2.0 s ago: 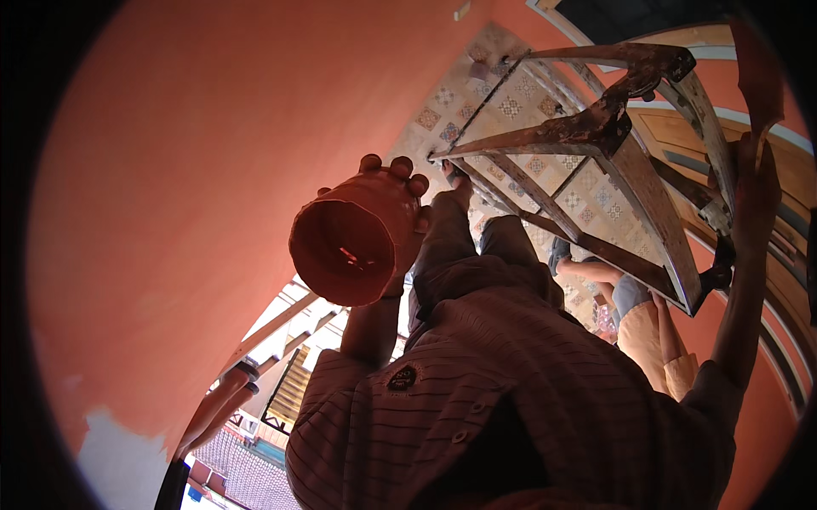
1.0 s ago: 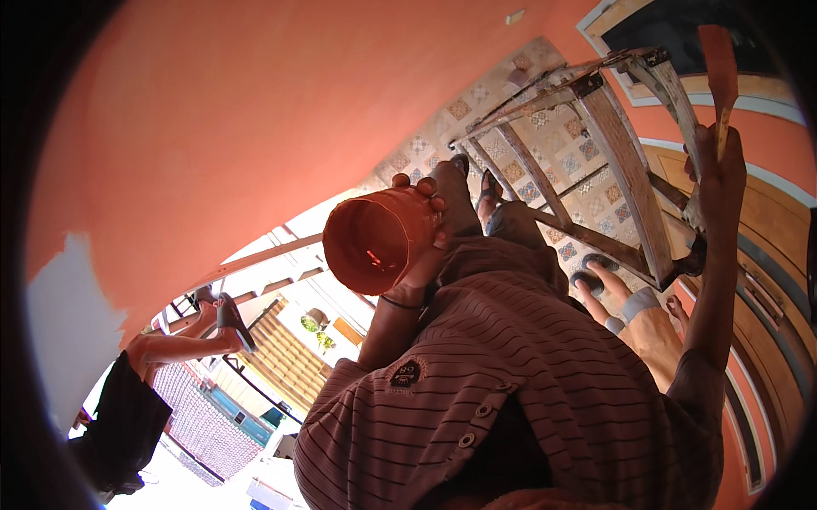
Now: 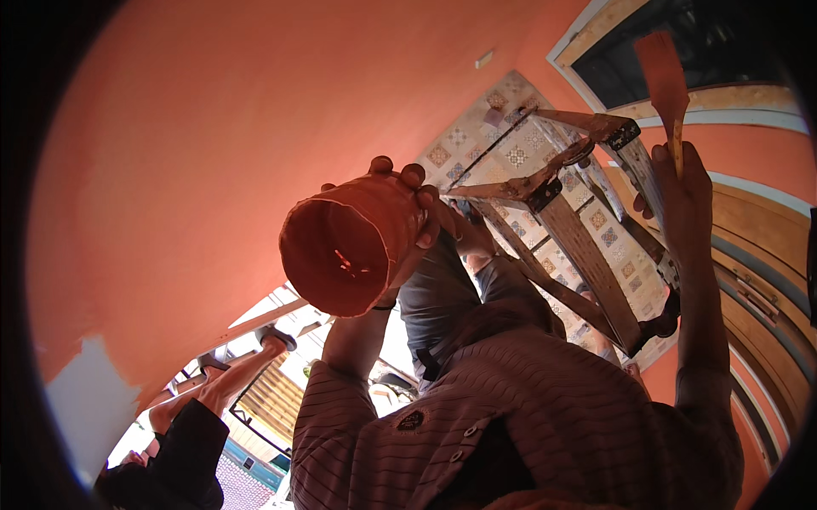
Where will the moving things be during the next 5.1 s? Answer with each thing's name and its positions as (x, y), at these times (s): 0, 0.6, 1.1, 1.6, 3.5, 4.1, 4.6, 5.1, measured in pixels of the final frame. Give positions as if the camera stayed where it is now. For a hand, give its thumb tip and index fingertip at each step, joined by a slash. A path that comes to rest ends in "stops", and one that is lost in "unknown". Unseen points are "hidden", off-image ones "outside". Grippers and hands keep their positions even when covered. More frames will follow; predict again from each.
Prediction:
orange plastic paint cup: (350, 245) outside hidden (196, 264) (544, 364) (560, 305) (550, 239) (554, 251)
paintbrush with orange-tipped handle: (671, 107) (662, 163) (637, 145) (628, 131) hidden hidden hidden hidden
left hand: (330, 196)/(380, 162) outside unknown
right hand: (656, 145)/(652, 158) (644, 180)/(646, 195) (622, 171)/(632, 185) (617, 165)/(633, 163) unknown

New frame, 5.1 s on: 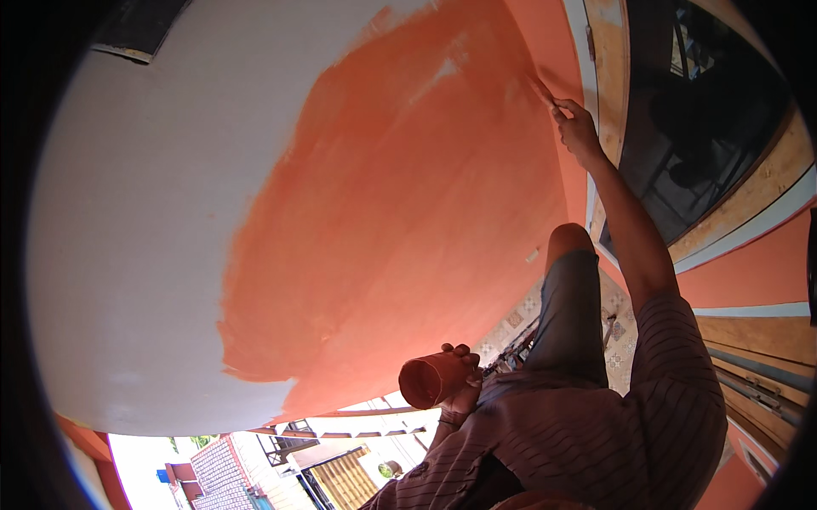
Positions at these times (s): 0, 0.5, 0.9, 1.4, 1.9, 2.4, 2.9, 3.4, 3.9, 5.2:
paintbrush with orange-tipped handle: (548, 96) (545, 99) (461, 109) (499, 10) outside (388, 87) outside (449, 17) (477, 91) (451, 36)
right hand: (551, 117)/(547, 107) (539, 120)/(539, 118) (486, 111)/(472, 105) (497, 35)/(491, 23) outside (427, 82)/(431, 81) outside (495, 13)/(488, 6) (521, 88)/(517, 80) (452, 65)/(467, 63)

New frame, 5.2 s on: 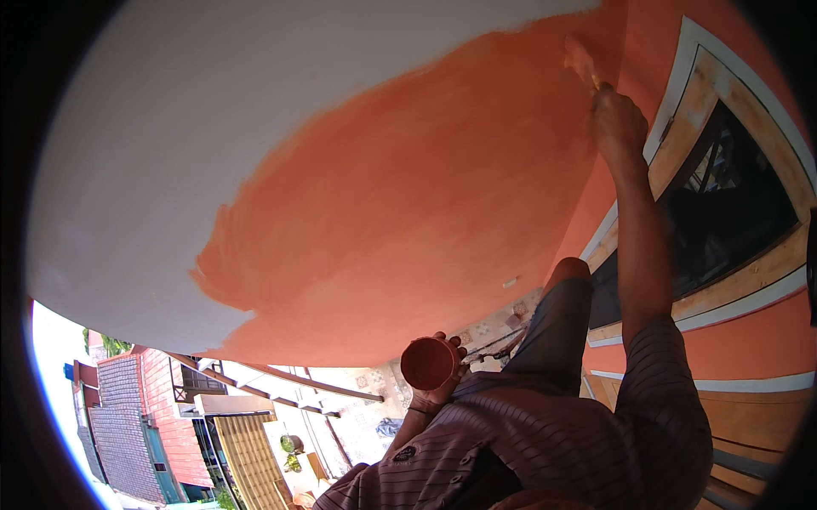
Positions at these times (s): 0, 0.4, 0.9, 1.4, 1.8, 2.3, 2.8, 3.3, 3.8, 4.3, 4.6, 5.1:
orange plastic paint cup: (430, 363) (427, 367) (406, 367) (412, 372) (423, 355) (434, 325) (434, 326) (432, 348) (435, 358) (453, 356) stops
paintbrush with orange-tipped handle: (588, 73) (457, 104) (436, 182) (594, 127) (578, 152) (575, 175) (588, 155) (611, 78) (544, 233) (531, 266) (541, 255) (476, 305)
left hand: (413, 345)/(438, 334) (408, 344)/(434, 335) (388, 354)/(412, 339) (400, 357)/(427, 342) (408, 323)/(444, 316) (423, 291)/(462, 286) (426, 308)/(454, 293) (421, 339)/(447, 328) (416, 350)/(442, 337) (419, 355)/(442, 336) (410, 359)/(434, 339) (405, 358)/(435, 337)
right hand: (577, 93)/(585, 98) (479, 122)/(482, 117) (469, 206)/(469, 181) (582, 146)/(588, 138) (587, 166)/(586, 160) (584, 183)/(585, 175) (594, 174)/(599, 175) (611, 105)/(614, 110) (549, 252)/(544, 235) (549, 240)/(539, 235) (559, 235)/(549, 238) (494, 299)/(488, 278)

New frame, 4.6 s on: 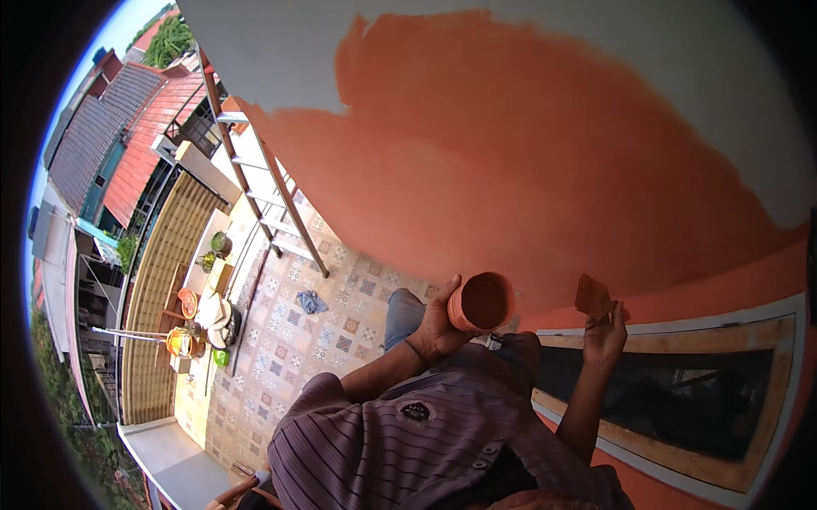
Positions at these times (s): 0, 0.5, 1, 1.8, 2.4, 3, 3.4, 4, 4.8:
paintbrush with orange-tipped handle: (600, 303) (589, 293) (544, 315) (524, 314) (539, 309) (547, 312) (518, 307) (567, 303) (555, 309)
left hand: (453, 275)/(484, 278) (456, 270)/(493, 278) (458, 272)/(495, 279) (461, 278)/(492, 285) (463, 277)/(493, 284) stops
right hand: (624, 305)/(616, 300) (609, 302)/(618, 286) (546, 321)/(559, 307) (517, 317)/(524, 305) (538, 308)/(544, 298) (547, 310)/(553, 301) (512, 307)/(519, 298) (574, 299)/(581, 288) (556, 307)/(559, 298)

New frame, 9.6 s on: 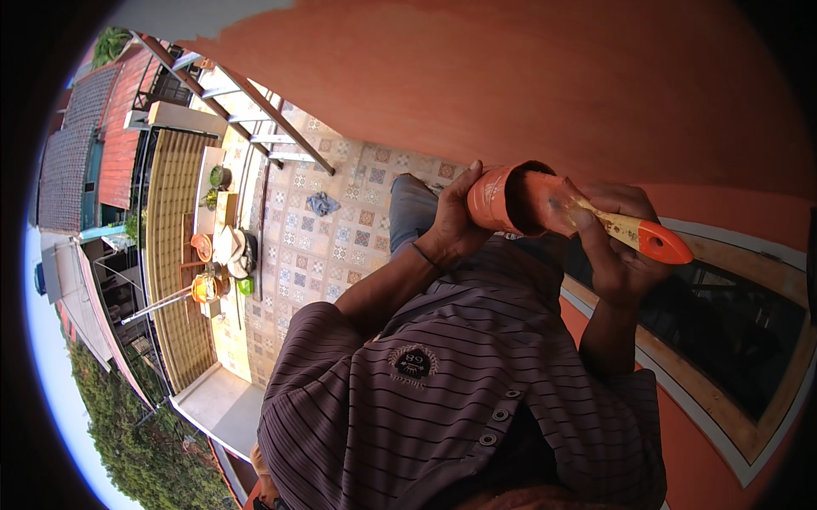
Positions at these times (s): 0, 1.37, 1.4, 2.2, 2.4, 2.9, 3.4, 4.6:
orange plastic paint cup: (511, 199) (502, 167) (505, 167) (526, 166) (526, 159) (513, 165) (469, 159) (439, 160)
paintbrush with orange-tipped handle: (583, 214) (597, 208) (600, 209) (608, 181) (620, 176) (773, 114) hidden hidden
left hand: (473, 159)/(512, 169) (475, 133)/(516, 142) (476, 132)/(516, 142) (511, 132)/(551, 141) (511, 130)/(549, 136) (490, 141)/(526, 141) (432, 140)/(469, 129) (394, 144)/(431, 131)
right hand: (584, 213)/(592, 200) (602, 203)/(612, 194) (606, 203)/(614, 194) (634, 190)/(625, 185) (645, 186)/(632, 178) (783, 145)/(783, 137) unknown

